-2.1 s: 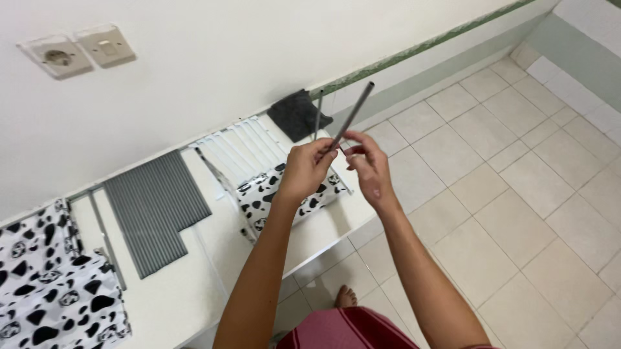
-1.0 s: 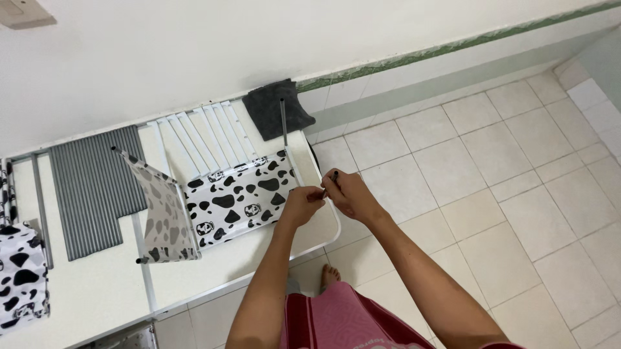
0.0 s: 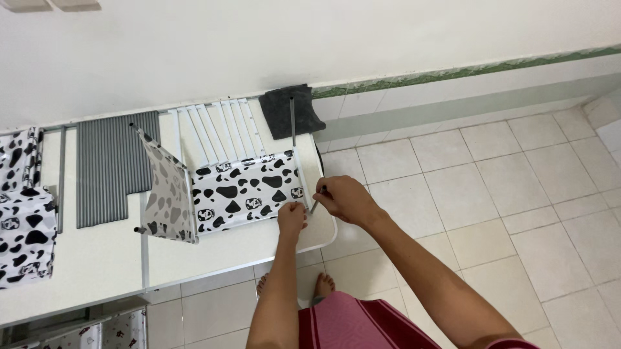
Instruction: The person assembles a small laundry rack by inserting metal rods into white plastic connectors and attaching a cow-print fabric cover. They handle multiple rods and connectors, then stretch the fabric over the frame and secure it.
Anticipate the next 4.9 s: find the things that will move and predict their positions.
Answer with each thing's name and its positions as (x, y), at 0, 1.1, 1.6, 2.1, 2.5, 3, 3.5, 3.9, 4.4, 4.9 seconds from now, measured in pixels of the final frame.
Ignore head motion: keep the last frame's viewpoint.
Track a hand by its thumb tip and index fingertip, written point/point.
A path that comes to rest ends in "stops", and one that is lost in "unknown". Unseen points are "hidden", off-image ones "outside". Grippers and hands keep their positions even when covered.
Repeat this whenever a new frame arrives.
gray metal rod: (317, 201) (303, 200) (306, 202) (305, 198) (309, 196) (316, 191) (315, 192) (305, 209) stops
partly assembled cow-print rack: (246, 192) (249, 180) (247, 183) (240, 200) (242, 200) (244, 201) (242, 196) (236, 201) stops
left hand: (302, 205)/(303, 207) (305, 215)/(310, 214) (304, 216)/(311, 211) (308, 213)/(315, 210) (307, 213)/(314, 206) (310, 217)/(316, 209) (304, 208)/(314, 204) (283, 210)/(288, 219) (208, 180)/(219, 186) (35, 178)/(53, 186)
right hand: (315, 195)/(321, 195) (294, 199)/(299, 204) (298, 201)/(301, 205) (305, 195)/(305, 194) (307, 192)/(308, 191) (311, 188)/(312, 190) (312, 192)/(313, 191) (302, 195)/(309, 170) (230, 167)/(230, 159) (77, 153)/(91, 174)

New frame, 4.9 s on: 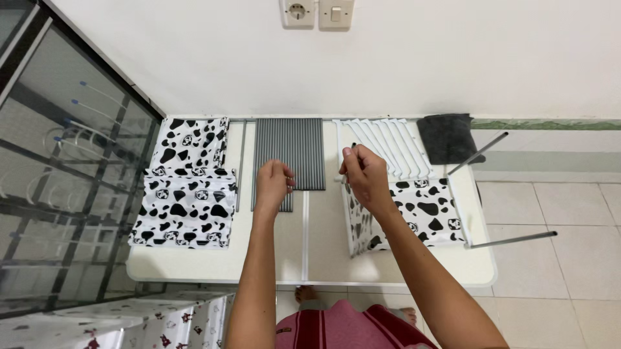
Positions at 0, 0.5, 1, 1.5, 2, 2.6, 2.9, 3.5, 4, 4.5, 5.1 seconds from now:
cow-print fabric panel: (192, 144) (192, 144) (192, 144) (192, 144) (189, 143) (182, 111) (231, 77) (439, 143) (496, 176) (504, 198) outside
left hand: (279, 163)/(289, 172) (253, 204)/(248, 203) (252, 201)/(246, 199) (233, 187)/(225, 173) (217, 164)/(213, 170) (169, 121)/(171, 123) (194, 98)/(204, 99) (416, 143)/(447, 136) (430, 186)/(423, 182) (532, 234)/(522, 219) outside
right hand: (346, 151)/(347, 169) (298, 169)/(300, 172) (300, 180)/(303, 187) (300, 194)/(303, 201) (307, 199)/(308, 204) (292, 185)/(292, 190) (294, 151)/(295, 148) (475, 162)/(449, 150) (585, 197)/(575, 190) (540, 277)/(529, 258) outside

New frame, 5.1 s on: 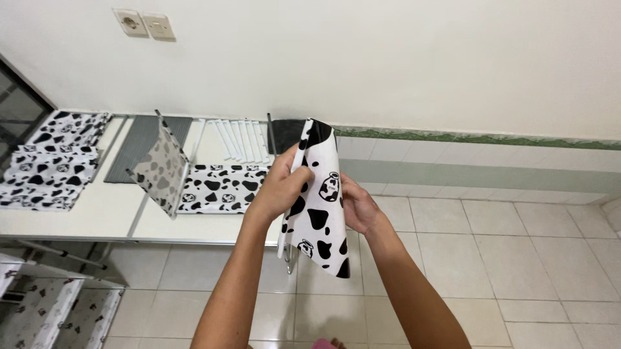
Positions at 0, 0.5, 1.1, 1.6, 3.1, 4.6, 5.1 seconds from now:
cow-print fabric panel: (316, 199) (314, 180) (249, 101) (233, 98) (238, 129) (235, 141) (260, 158)
left hand: (308, 170)/(322, 157) (283, 159)/(293, 142) (205, 89)/(212, 94) (202, 88)/(201, 85) (217, 142)/(210, 141) (215, 166)/(229, 173) (274, 197)/(269, 199)
right hand: (337, 188)/(321, 166) (352, 171)/(348, 162) (294, 82)/(295, 80) (262, 91)/(259, 95) (261, 116)/(260, 120) (265, 132)/(262, 133) (275, 141)/(271, 141)

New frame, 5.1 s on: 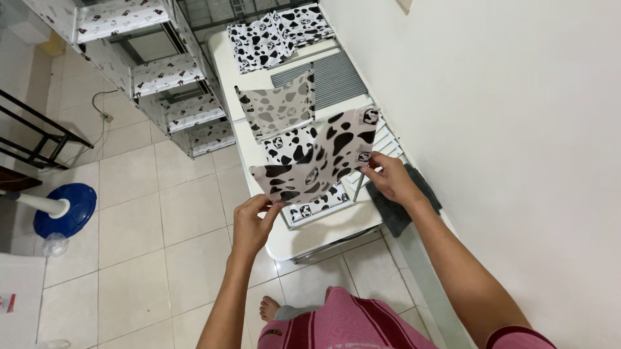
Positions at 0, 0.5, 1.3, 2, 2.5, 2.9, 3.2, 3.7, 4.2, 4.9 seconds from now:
partly assembled cow-print rack: (296, 160) (296, 160) (296, 160) (296, 160) (296, 160) (296, 160) (297, 141) (291, 122) stops
cow-print fabric panel: (320, 167) (326, 196) (330, 204) (331, 182) stops
white plastic connector bar: (378, 136) (378, 136) (378, 136) (378, 136) (378, 136) (378, 136) (378, 136) (378, 136) (364, 125) (336, 78)
left hand: (281, 203)/(280, 199) (286, 214)/(283, 211) (295, 221)/(289, 221) (223, 191)/(225, 181) (210, 132)/(209, 121) (247, 103)/(246, 92) (250, 101)/(248, 101) (237, 96)/(246, 92) (234, 97)/(242, 96) (277, 62)/(285, 67)
right hand: (363, 170)/(365, 166) (361, 181)/(365, 176) (363, 187)/(364, 184) (363, 173)/(373, 171) (277, 88)/(285, 93) (312, 56)/(327, 58) (316, 58)/(320, 63) (349, 131)/(350, 140) (342, 135)/(344, 142) (302, 80)/(304, 79)

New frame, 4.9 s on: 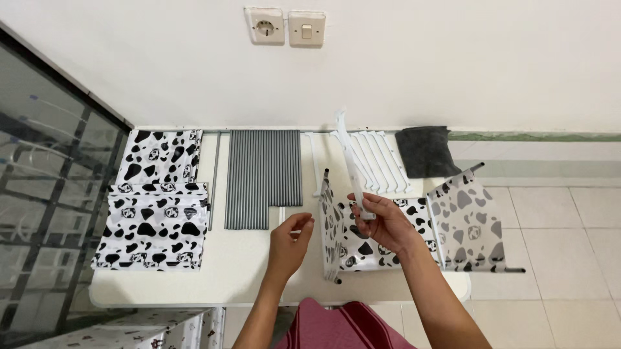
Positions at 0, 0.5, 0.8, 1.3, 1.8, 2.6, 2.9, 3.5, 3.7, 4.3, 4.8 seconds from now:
white plastic connector bar: (351, 163) (276, 198) (242, 204) (169, 225) (139, 259) (163, 214) (173, 203) (178, 210) (181, 215) (171, 216) (142, 226)
gray metal rod: (214, 180) (214, 180) (214, 180) (214, 180) (218, 177) (246, 180) (291, 199) (294, 215) (284, 206) (250, 231) (261, 219)
left hand: (311, 222)/(312, 215) (274, 220)/(285, 213) (248, 227)/(253, 223) (170, 243)/(177, 242) (139, 279)/(153, 270) (158, 229)/(169, 222) (168, 220)/(183, 211) (176, 227)/(189, 222) (178, 232)/(192, 227) (172, 234)/(187, 231) (137, 245)/(154, 236)
right hand: (365, 199)/(351, 197) (291, 238)/(275, 243) (250, 253)/(251, 246) (237, 234)/(241, 238) (218, 214)/(226, 215) (227, 224)/(227, 219) (213, 242)/(214, 235) (202, 256)/(202, 251) (197, 263)/(196, 256) (203, 269)/(189, 255) (200, 241)/(202, 232)

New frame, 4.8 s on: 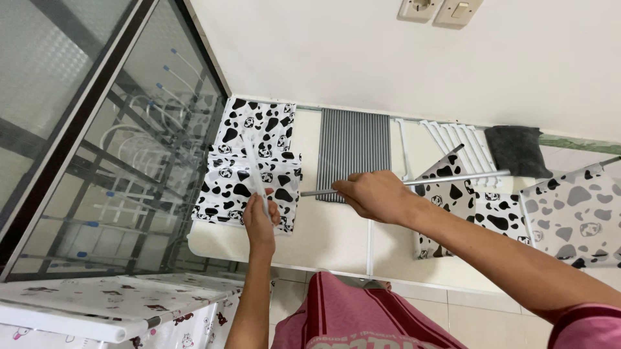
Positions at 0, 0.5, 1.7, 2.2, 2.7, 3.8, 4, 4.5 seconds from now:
white plastic connector bar: (258, 179) (292, 183) (255, 236) (245, 241) (239, 244) (299, 202) (314, 196) (344, 189)
gray metal rod: (406, 183) (399, 185) (279, 158) (288, 181) (295, 189) (391, 236) (411, 241) (448, 249)
gray metal rod: hidden hidden (319, 154) (319, 154) (311, 147) (401, 147) (430, 180) (474, 188)
left hand: (258, 195)/(271, 190) (285, 196)/(295, 182) (239, 226)/(252, 219) (232, 235)/(249, 230) (229, 240)/(243, 234) (298, 201)/(296, 186) (313, 196)/(312, 180) (345, 190)/(347, 177)
right hand: (341, 196)/(337, 189) (346, 198)/(324, 185) (388, 100)/(383, 97) (317, 187)/(319, 191) (309, 184)/(313, 192) (456, 166)/(440, 157) (459, 181)/(431, 172) (491, 194)/(455, 178)

